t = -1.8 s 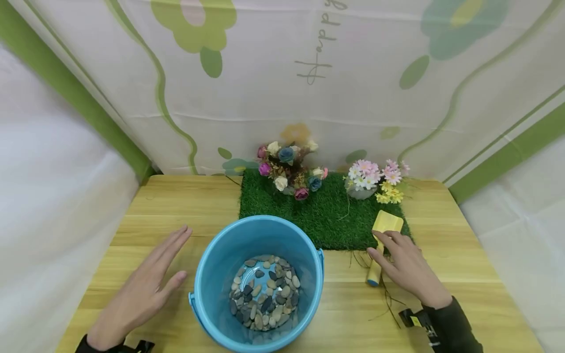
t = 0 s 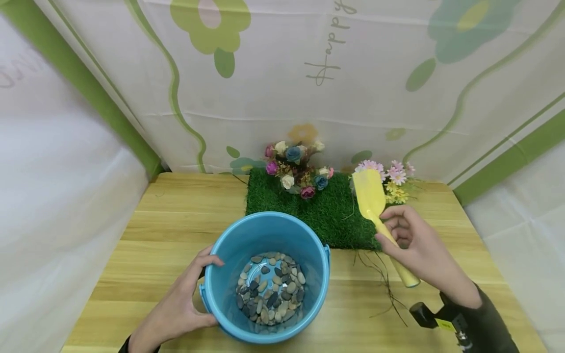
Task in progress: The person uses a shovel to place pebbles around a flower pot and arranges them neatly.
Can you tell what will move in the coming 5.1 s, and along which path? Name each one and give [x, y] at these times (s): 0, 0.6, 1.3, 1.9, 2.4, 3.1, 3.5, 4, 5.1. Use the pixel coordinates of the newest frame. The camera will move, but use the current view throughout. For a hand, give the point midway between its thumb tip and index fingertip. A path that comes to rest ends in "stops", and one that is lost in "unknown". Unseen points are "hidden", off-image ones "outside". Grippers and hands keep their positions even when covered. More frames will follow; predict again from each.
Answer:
yellow toy shovel: [378, 222] [336, 229] [299, 255] [292, 269] [285, 275] [284, 274] [281, 276] [279, 274] [277, 270]
right hand: [381, 230] [343, 244] [308, 267] [301, 279] [302, 282] [295, 276] [292, 274] [286, 271] [283, 264]

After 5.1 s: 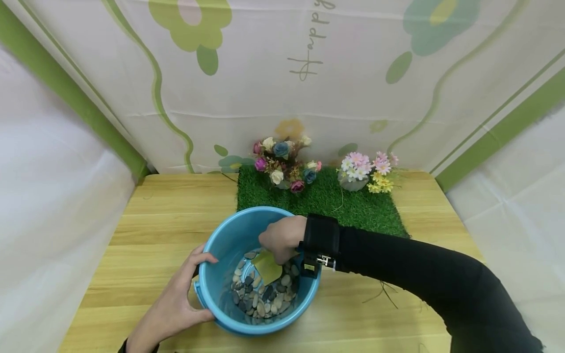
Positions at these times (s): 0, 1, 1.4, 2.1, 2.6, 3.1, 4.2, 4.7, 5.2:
yellow toy shovel: [270, 264] [266, 268] [268, 272] [266, 274] [264, 276] [266, 274] [269, 268] stops
pale beige pebble: hidden [245, 290] [244, 293] [240, 301] [237, 303] [235, 303] [230, 303] stops
right hand: [276, 257] [276, 266] [278, 268] [277, 272] [271, 280] [268, 276] [271, 268] stops

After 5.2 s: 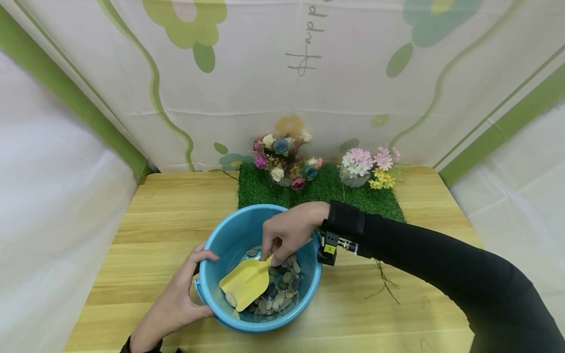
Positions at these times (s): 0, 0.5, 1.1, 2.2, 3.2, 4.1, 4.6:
yellow toy shovel: [266, 265] [268, 264] [266, 267] [271, 264] [270, 264] [318, 225] [359, 208]
pale beige pebble: [230, 299] [230, 303] [232, 299] [229, 305] [229, 300] [275, 244] [320, 209]
right hand: [269, 270] [270, 266] [269, 271] [274, 265] [270, 264] [323, 225] [368, 211]

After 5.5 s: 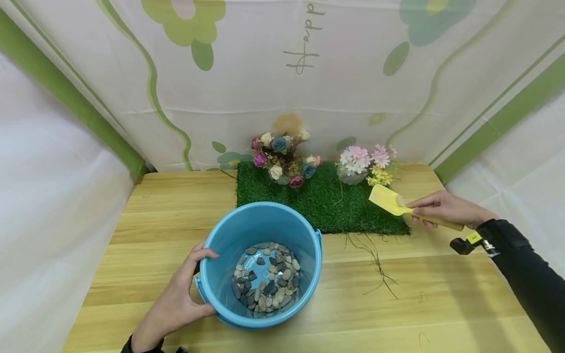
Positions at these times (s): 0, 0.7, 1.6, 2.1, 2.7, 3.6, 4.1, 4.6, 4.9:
yellow toy shovel: [406, 210] [405, 210] [405, 206] [404, 210] [372, 204] [303, 216] [279, 223] [271, 235] [266, 246]
pale beige pebble: [400, 201] [395, 203] [358, 199] stops
right hand: [415, 211] [411, 211] [411, 212] [411, 212] [382, 207] [305, 218] [279, 225] [280, 234] [273, 243]

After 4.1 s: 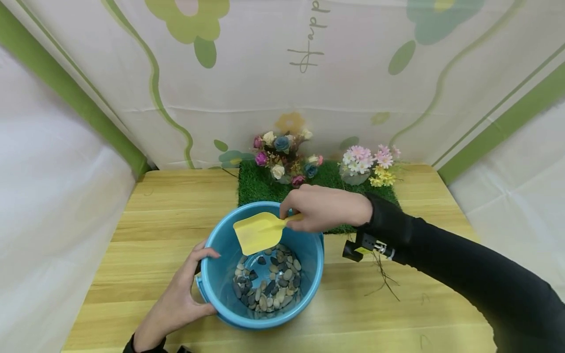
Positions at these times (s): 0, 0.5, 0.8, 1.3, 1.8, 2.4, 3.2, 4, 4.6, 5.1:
yellow toy shovel: [281, 224] [273, 236] [268, 246] [267, 250] [266, 253] [268, 258] [265, 262] [264, 267] [269, 265] [272, 262]
scoopful of dark gray pebbles: hidden hidden hidden hidden hidden [246, 283] [244, 284] [243, 292] stops
right hand: [281, 225] [282, 234] [274, 244] [272, 245] [275, 248] [277, 256] [275, 263] [272, 268] [275, 266] [275, 260]

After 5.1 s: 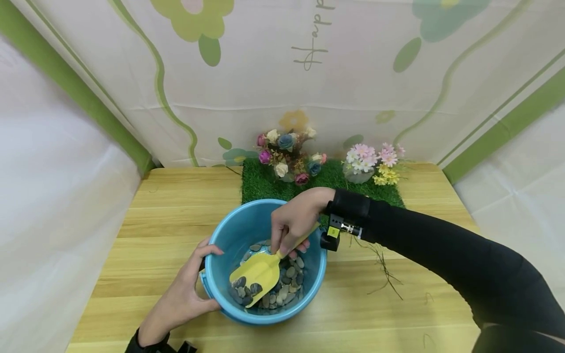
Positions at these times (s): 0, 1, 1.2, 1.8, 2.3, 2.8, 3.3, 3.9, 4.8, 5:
yellow toy shovel: [275, 259] [291, 238] [296, 231] [329, 210] [363, 197] [381, 199] [393, 209] [394, 208] [391, 205] [392, 204]
scoopful of dark gray pebbles: [246, 290] [257, 265] [260, 256] [289, 223] [325, 197] [347, 194] [361, 202] [365, 200] [361, 200] [360, 200]
right hand: [278, 258] [295, 237] [301, 230] [338, 208] [375, 197] [394, 200] [404, 209] [403, 209] [397, 205] [396, 204]

